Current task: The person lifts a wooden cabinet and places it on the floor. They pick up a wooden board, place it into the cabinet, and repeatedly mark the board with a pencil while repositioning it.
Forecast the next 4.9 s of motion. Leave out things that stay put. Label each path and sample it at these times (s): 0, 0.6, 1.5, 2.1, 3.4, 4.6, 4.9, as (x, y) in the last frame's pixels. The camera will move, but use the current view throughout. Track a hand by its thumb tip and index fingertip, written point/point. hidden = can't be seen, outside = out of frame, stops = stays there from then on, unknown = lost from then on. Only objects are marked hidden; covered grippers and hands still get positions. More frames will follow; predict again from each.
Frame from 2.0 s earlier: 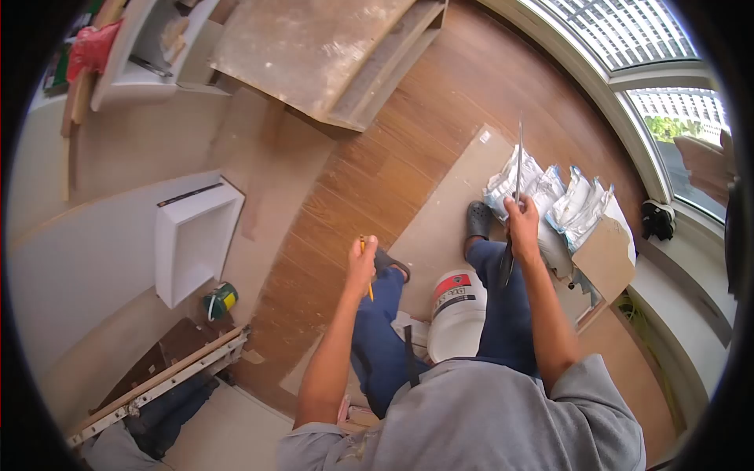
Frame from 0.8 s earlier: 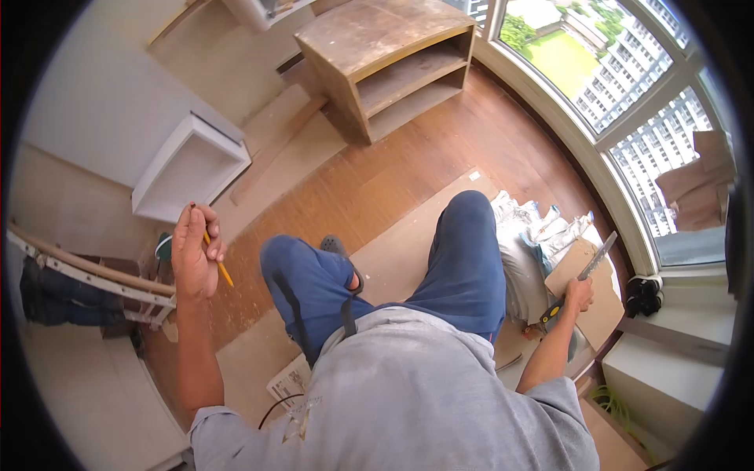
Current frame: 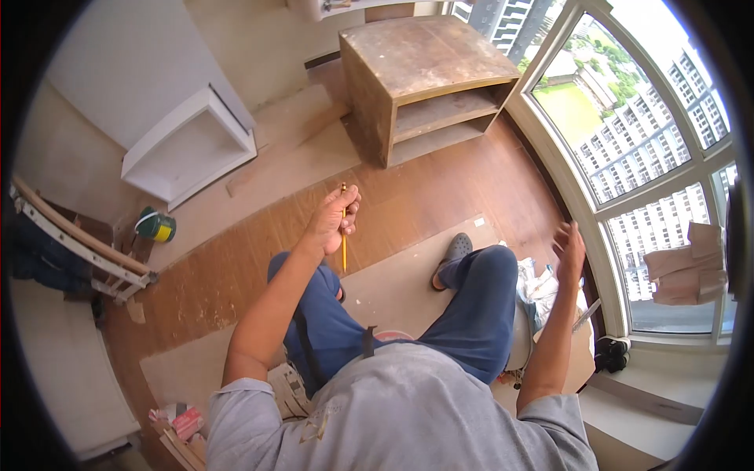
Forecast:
wooden cabinet with shelf: (424, 88) (417, 78) (418, 110) (438, 136) (459, 123) (445, 113) (451, 108)
yellow pencil: (344, 233) (365, 191) (340, 189) (348, 172) (366, 71) (348, 76) (351, 76)
left hand: (352, 184)/(354, 197) (378, 164)/(379, 172) (353, 154)/(352, 164) (369, 171)/(354, 165) (396, 74)/(376, 63) (385, 56)/(367, 50) (387, 56)/(369, 50)
right hand: (573, 223)/(560, 226) (445, 70)/(436, 81) (462, 122)/(449, 118) (484, 168)/(471, 159) (492, 129)/(485, 130) (462, 124)/(457, 127) (459, 122)/(453, 126)

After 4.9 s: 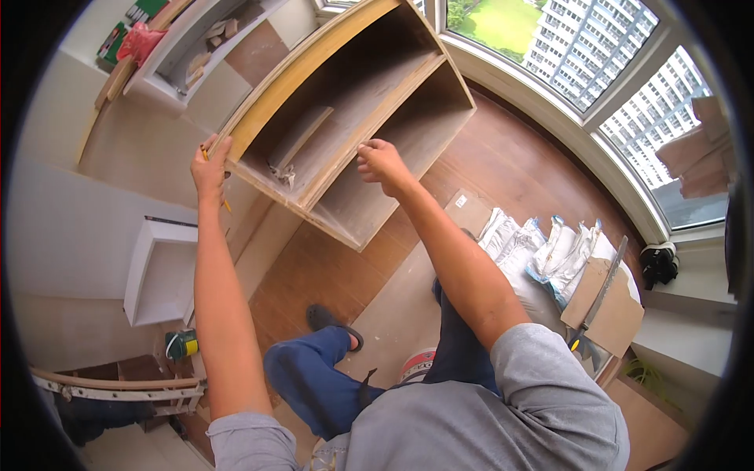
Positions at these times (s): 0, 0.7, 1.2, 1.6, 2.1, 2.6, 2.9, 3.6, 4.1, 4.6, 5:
wooden cabinet with shelf: (351, 120) (341, 115) (336, 121) (315, 129) (261, 140) (285, 129) (305, 139) (319, 145) (329, 132) (327, 126) (328, 125)
small plywood board: (304, 137) (304, 137) (304, 137) (304, 137) (314, 136) (303, 124) (377, 92) (291, 71) (272, 125) (319, 125) (315, 128)
yellow pencil: (216, 179) (213, 175) (216, 172) (204, 156) (208, 156) (208, 157) (206, 152) (209, 159) (209, 160) (213, 168) (214, 169)
left hand: (231, 134)/(218, 133) (225, 131)/(212, 131) (221, 129)/(214, 129) (216, 132)/(212, 130) (220, 134)/(215, 137) (218, 135)/(213, 135) (215, 131)/(212, 128) stops
right hand: (357, 142)/(358, 145) (345, 143)/(345, 146) (350, 143)/(349, 145) (312, 114)/(320, 115) (311, 107)/(317, 101) (315, 91)/(318, 89) (450, 101)/(447, 103) (399, 77)/(404, 53) (349, 127)/(340, 112) (389, 137)/(365, 122) (378, 149)/(346, 124)

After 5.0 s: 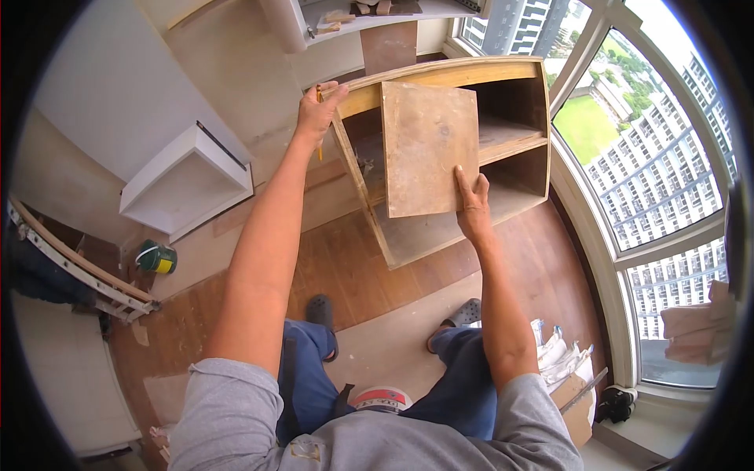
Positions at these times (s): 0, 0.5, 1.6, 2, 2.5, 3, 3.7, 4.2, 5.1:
wooden cabinet with shelf: (448, 155) (448, 163) (462, 160) (455, 153) (456, 156) (449, 158) (451, 156) (458, 158) (458, 152)
small plywood board: (430, 148) (423, 150) (431, 149) (456, 150) (424, 133) (415, 134) (407, 130) (415, 131) (426, 123)
yellow pencil: (319, 124) (320, 125) (323, 123) (322, 124) (321, 113) (323, 125) (322, 104) (324, 118) (324, 123)
right hand: (469, 199)/(460, 164) (452, 195)/(462, 162) (471, 177)/(471, 171) (491, 180)/(491, 172) (441, 167)/(442, 160) (426, 166)/(428, 163) (416, 163)/(414, 176) (428, 162)/(426, 167) (435, 153)/(430, 159)

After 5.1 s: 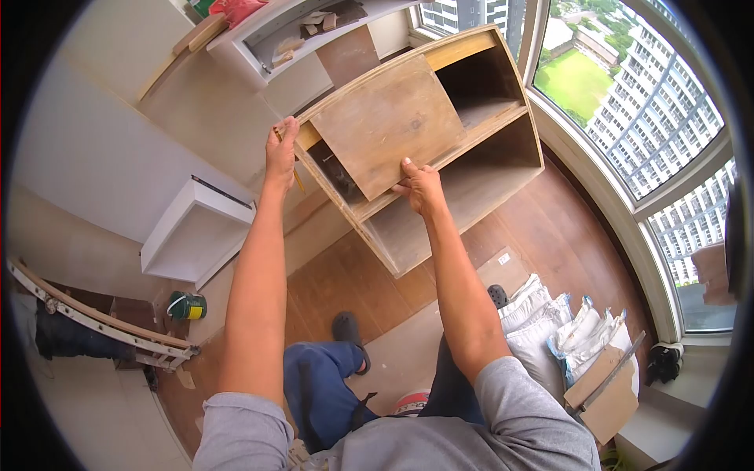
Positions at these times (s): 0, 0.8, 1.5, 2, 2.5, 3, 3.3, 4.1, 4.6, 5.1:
wooden cabinet with shelf: (424, 147) (421, 152) (427, 152) (444, 147) (436, 145) (429, 148) (430, 146) (438, 143) stops
yellow pencil: (287, 157) (281, 125) (309, 97) (315, 100) (316, 93) stops
left hand: (293, 116)/(293, 115) (298, 118)/(287, 118) (330, 110)/(312, 108) (340, 105)/(325, 102) stops
right hand: (404, 154)/(403, 161) (402, 155)/(403, 164) (406, 156)/(405, 164) (408, 158)/(405, 167) (408, 158)/(407, 168) (432, 154)/(427, 164) (430, 153)/(426, 160) stops

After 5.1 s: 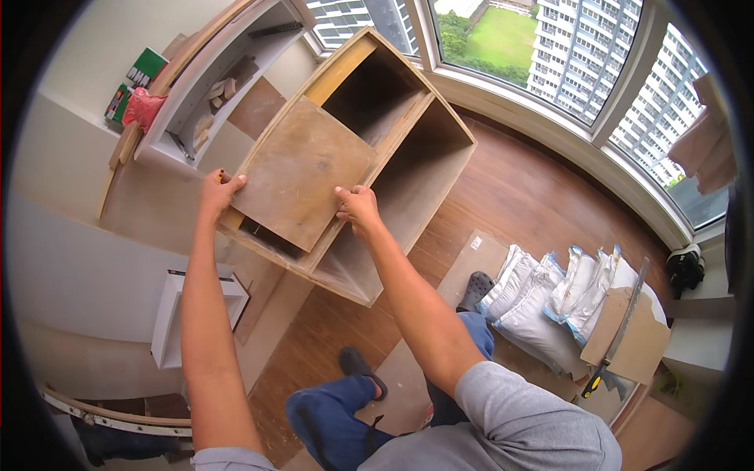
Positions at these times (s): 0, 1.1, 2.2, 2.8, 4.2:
wooden cabinet with shelf: (351, 171) (335, 183) (349, 173) (347, 170) (349, 166)
small plywood board: (304, 173) (298, 176) (304, 173) (318, 171) (331, 170)
right hand: (337, 183)/(342, 193) (336, 187)/(349, 187) (337, 180)/(335, 178) (358, 175)/(353, 169) (375, 165)/(367, 163)

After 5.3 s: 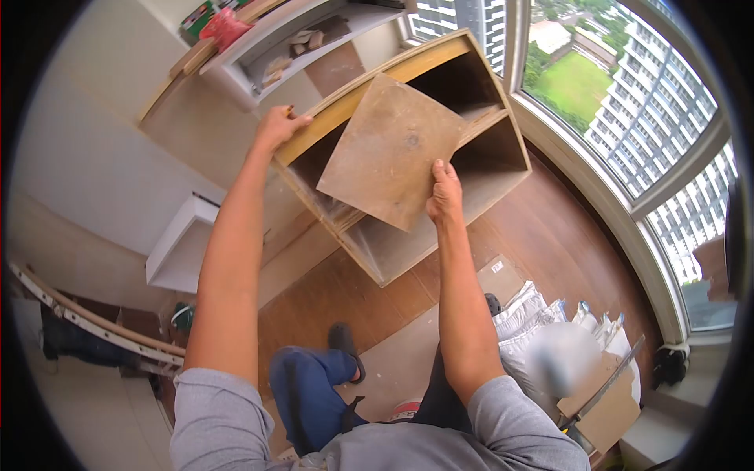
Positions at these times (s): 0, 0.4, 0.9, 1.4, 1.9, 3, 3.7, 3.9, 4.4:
wooden cabinet with shelf: (406, 153) (401, 157) (394, 175) (397, 177) (396, 175) (394, 161) (405, 165) (398, 170) (405, 176)
small plywood board: (394, 151) (368, 170) (407, 179) (410, 189) (414, 181) (430, 159) (351, 179) stops
left hand: (308, 116)/(296, 121) (306, 115)/(295, 119) (308, 117)/(300, 114) (305, 115)/(294, 113) (304, 112)/(293, 118) (305, 112)/(294, 120) (313, 118)/(301, 131) (316, 124)/(307, 133) (317, 128)/(306, 138)
right hand: (438, 156)/(430, 152) (411, 149)/(404, 147) (446, 152)/(438, 152) (450, 161)/(443, 158) (456, 155)/(449, 154) (478, 144)/(468, 144) (395, 153)/(392, 156) (393, 150)/(390, 154) (392, 149)/(394, 146)

